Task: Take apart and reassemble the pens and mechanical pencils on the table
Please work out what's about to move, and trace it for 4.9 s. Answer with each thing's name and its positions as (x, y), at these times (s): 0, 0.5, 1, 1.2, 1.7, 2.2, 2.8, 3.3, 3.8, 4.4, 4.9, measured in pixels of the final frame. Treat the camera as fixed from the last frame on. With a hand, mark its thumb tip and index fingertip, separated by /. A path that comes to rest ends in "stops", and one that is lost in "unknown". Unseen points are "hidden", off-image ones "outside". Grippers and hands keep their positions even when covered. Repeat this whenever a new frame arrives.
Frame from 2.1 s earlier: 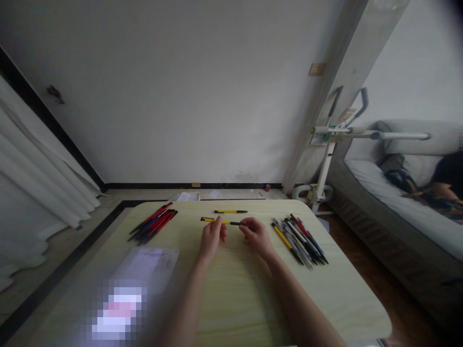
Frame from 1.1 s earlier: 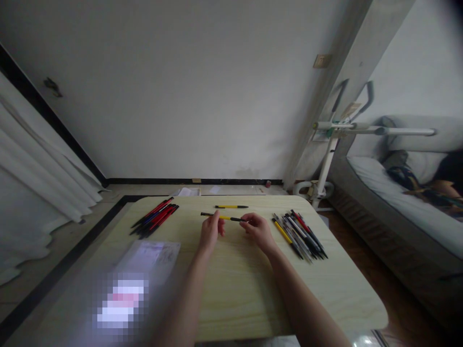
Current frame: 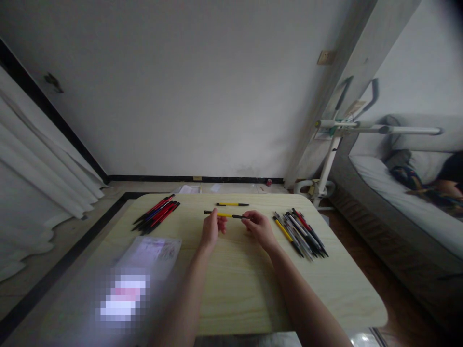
left hand: (216, 209)/(226, 221) (217, 210)/(226, 221) (218, 211)/(226, 221) (218, 212)/(226, 221) (219, 213)/(227, 220) (221, 213)/(231, 222) (217, 209)/(224, 219) (215, 210)/(218, 223) (217, 209)/(223, 212) stops
right hand: (243, 220)/(244, 218) (243, 220)/(243, 219) (244, 221)/(243, 220) (243, 221)/(242, 220) (245, 218)/(244, 223) (248, 213)/(248, 227) (246, 216)/(245, 222) (246, 216)/(244, 219) (248, 215)/(246, 222) (247, 215)/(244, 227) (245, 216)/(243, 223)

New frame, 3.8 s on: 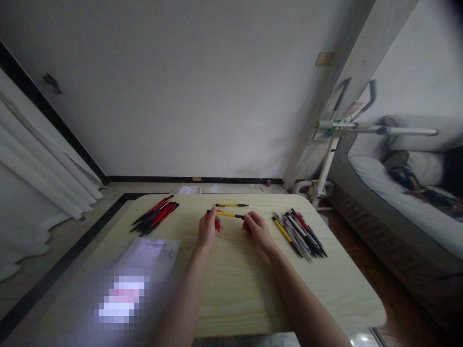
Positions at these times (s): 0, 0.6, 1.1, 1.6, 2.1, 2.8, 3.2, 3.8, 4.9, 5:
yellow mechanical pencil with black grip: (228, 214) (227, 216) (227, 214) (225, 216) (225, 216) (225, 216) (227, 217) (223, 214) (217, 212) (217, 212)
left hand: (216, 210)/(223, 213) (215, 210)/(223, 210) (216, 209)/(221, 212) (213, 209)/(221, 212) (214, 211)/(221, 213) (214, 211)/(221, 212) (215, 213)/(222, 213) (210, 210)/(216, 213) (197, 210)/(209, 210) (197, 210)/(209, 210)
right hand: (247, 215)/(246, 223) (246, 216)/(244, 228) (244, 217)/(242, 224) (241, 222)/(241, 219) (242, 219)/(242, 220) (243, 219)/(241, 226) (245, 218)/(244, 230) (241, 221)/(240, 217) (254, 214)/(249, 209) (251, 216)/(247, 211)

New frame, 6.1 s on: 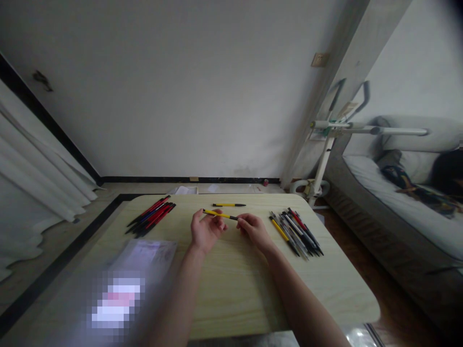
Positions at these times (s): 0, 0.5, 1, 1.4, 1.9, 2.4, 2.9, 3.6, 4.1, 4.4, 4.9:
left hand: (204, 210)/(220, 212) (206, 208)/(218, 212) (210, 209)/(220, 215) (211, 210)/(220, 217) (216, 211)/(224, 218) (218, 211)/(222, 221) (218, 212)/(220, 222) (219, 212)/(222, 223) (220, 214)/(224, 225) (220, 212)/(224, 225) (219, 212)/(217, 231)
right hand: (240, 220)/(237, 220) (237, 222)/(235, 221) (236, 224)/(234, 224) (236, 223)/(235, 230) (240, 217)/(241, 235) (234, 225)/(235, 230) (233, 226)/(231, 225) (235, 224)/(236, 235) (236, 222)/(235, 231) (234, 224)/(231, 222) (233, 226)/(230, 231)

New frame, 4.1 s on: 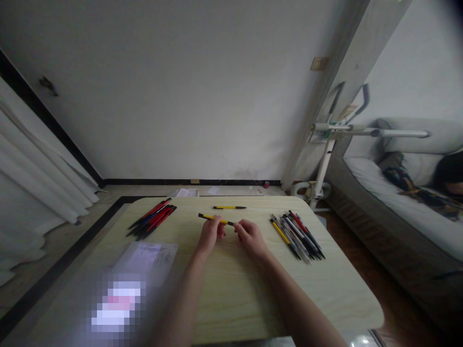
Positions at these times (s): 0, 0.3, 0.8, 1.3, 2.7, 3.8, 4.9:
yellow mechanical pencil with black grip: (218, 221) (218, 220) (216, 221) (215, 221) (294, 229) (289, 233) (289, 233)
white paper slip: (150, 264) (150, 264) (150, 264) (150, 264) (150, 264) (131, 270) (123, 259)
left hand: (221, 217)/(224, 228) (220, 214)/(225, 228) (220, 215)/(218, 234) (221, 216)/(219, 234) (224, 219)/(225, 234) (214, 246)/(217, 240) unknown
right hand: (237, 224)/(236, 234) (234, 227)/(232, 225) (233, 229)/(231, 234) (234, 226)/(236, 238) (300, 239)/(299, 237) (154, 296)/(139, 268) (155, 273)/(154, 270)

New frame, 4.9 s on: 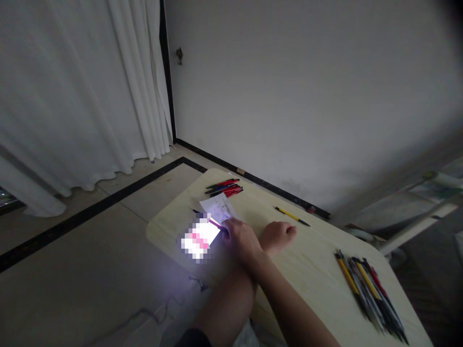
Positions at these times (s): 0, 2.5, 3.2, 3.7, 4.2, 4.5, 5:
white paper slip: (218, 209) (252, 209) stops
red mechanical pencil with black grip: hidden hidden hidden (226, 184) (275, 187) (307, 213) (295, 218)
right hand: (227, 233)/(224, 229) (260, 220)/(263, 209) (232, 195)/(231, 191) (223, 192)/(222, 193) (276, 184)/(278, 177) (313, 214)/(312, 213) (318, 224)/(306, 231)

